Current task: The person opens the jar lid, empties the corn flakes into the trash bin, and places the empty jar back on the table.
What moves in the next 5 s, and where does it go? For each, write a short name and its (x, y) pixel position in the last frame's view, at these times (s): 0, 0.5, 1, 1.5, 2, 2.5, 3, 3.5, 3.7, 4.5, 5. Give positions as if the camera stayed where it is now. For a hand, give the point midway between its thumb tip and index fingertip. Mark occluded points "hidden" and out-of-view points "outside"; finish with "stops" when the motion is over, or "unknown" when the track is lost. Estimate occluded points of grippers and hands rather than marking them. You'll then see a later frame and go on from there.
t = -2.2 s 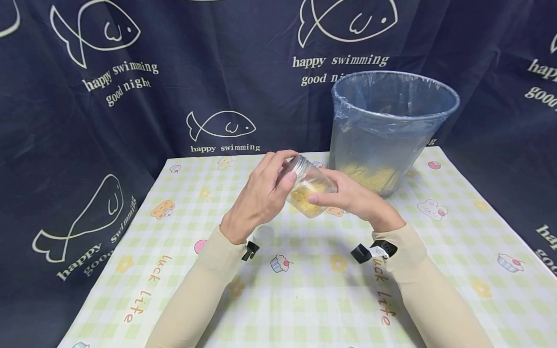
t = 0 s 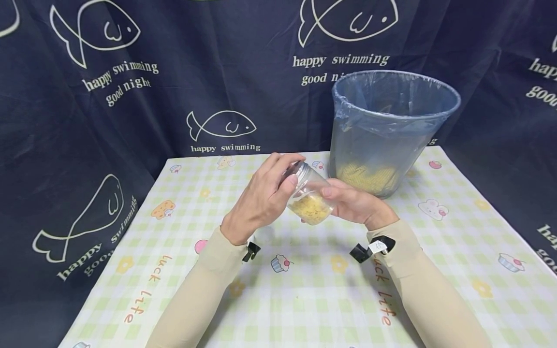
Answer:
clear plastic jar: (311, 195) (310, 195) (308, 193) (306, 190) (305, 188) (304, 187) (305, 187) (306, 189) (306, 189) (309, 186) (319, 172)
silver jar lid: (295, 174) (294, 174) (293, 173) (290, 170) (288, 169) (287, 168) (287, 168) (288, 169) (287, 169) (283, 166) (283, 164)
left hand: (306, 168) (304, 168) (302, 166) (299, 164) (298, 164) (297, 163) (296, 162) (297, 163) (297, 163) (293, 160) (293, 160)
right hand: (313, 194) (310, 196) (307, 195) (305, 194) (305, 193) (305, 192) (305, 191) (306, 190) (306, 191) (309, 187) (321, 173)

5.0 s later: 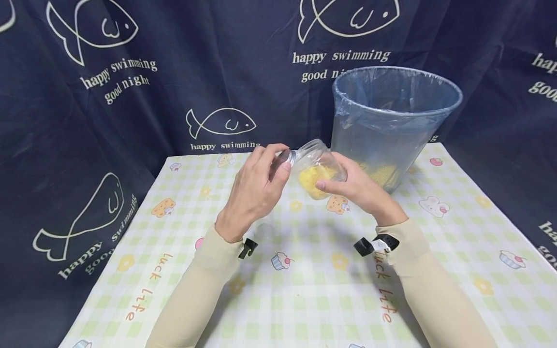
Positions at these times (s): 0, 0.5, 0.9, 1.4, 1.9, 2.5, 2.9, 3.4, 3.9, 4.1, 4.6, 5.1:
clear plastic jar: (319, 170) (342, 154) (368, 136) (373, 134) (372, 136) (370, 136) (370, 136) (371, 136) (373, 134) (389, 127) (442, 127) (468, 134)
silver jar lid: (283, 162) (286, 164) (297, 172) (322, 198) (326, 223) (317, 228) (314, 231) (313, 231) (314, 232) (312, 234) (308, 239) (308, 239)
left hand: (293, 158) (296, 159) (306, 167) (330, 196) (330, 226) (321, 231) (319, 235) (319, 233) (322, 232) (327, 231) (349, 185) (376, 122)
right hand: (322, 171) (347, 154) (373, 138) (378, 136) (378, 136) (376, 138) (376, 138) (377, 137) (378, 137) (392, 130) (444, 130) (471, 136)

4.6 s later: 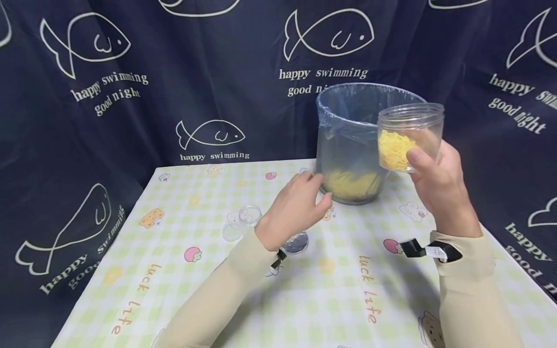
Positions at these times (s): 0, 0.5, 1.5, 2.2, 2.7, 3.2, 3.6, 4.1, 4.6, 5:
clear plastic jar: (410, 137) (431, 144) (428, 143) (442, 120) (450, 87) (441, 67) (425, 77) (418, 80) (415, 80) (411, 79)
left hand: (332, 191) (354, 133) (370, 126) stops
right hand: (412, 140) (434, 146) (431, 146) (444, 124) (451, 94) (446, 76) (436, 81) (428, 84) (427, 84) (424, 80)

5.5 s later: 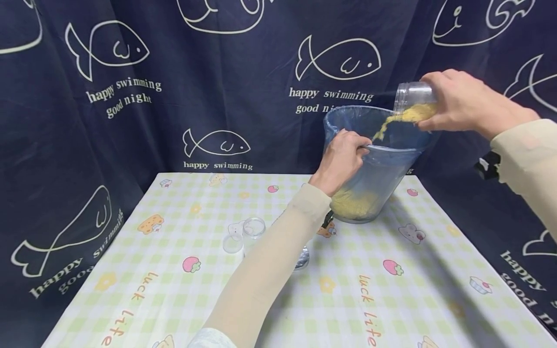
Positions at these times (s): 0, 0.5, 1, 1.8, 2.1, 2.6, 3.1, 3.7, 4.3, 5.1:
clear plastic jar: (417, 102) (419, 102) (417, 105) (415, 106) (414, 107) (413, 106) (415, 105) (409, 108) (410, 108) (438, 86)
right hand: (430, 104) (432, 104) (431, 106) (431, 106) (430, 106) (431, 104) (432, 102) (429, 100) (431, 100) (451, 92)

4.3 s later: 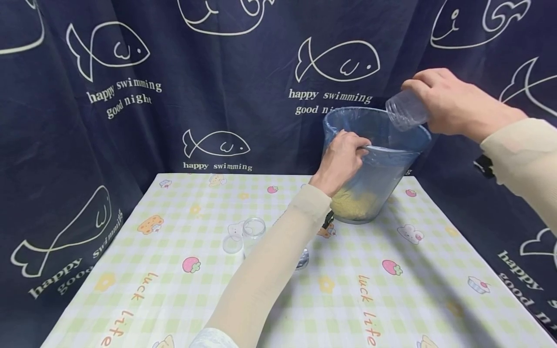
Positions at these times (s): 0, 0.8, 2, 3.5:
clear plastic jar: (408, 109) (436, 87) (417, 166) (348, 230)
left hand: (375, 148) (375, 148) (375, 149) (290, 152)
right hand: (429, 102) (448, 94) (417, 166) (350, 231)

